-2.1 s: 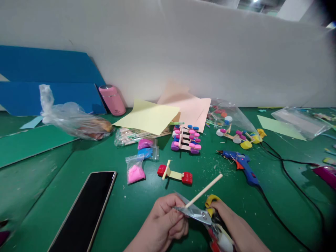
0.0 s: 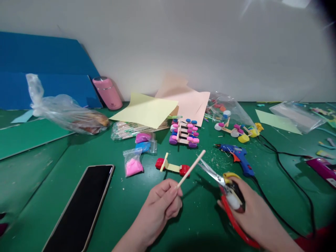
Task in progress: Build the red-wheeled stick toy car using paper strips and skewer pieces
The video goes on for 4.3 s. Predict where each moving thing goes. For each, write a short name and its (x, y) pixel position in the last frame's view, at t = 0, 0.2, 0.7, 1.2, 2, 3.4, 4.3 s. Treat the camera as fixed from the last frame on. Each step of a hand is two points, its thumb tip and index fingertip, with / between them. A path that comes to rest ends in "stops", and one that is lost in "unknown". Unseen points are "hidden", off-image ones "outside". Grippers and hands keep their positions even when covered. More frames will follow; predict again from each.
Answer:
scissors with red and yellow handles: (225, 186) (226, 179) (226, 179) (226, 179) (226, 179) (225, 179) (211, 203)
long wooden skewer: (190, 170) (199, 177) (191, 191) (187, 192) (188, 191) (193, 192) hidden
left hand: (176, 185)/(179, 197) (183, 190)/(187, 198) (184, 196)/(188, 200) (182, 196)/(183, 200) (184, 193)/(187, 204) (176, 181)/(182, 186) (179, 186)/(184, 193)
right hand: (222, 198)/(225, 181) (229, 187)/(234, 173) (194, 194)/(187, 189) (190, 191)/(188, 196) (190, 191)/(190, 198) (239, 197)/(236, 178) (224, 235)/(211, 193)

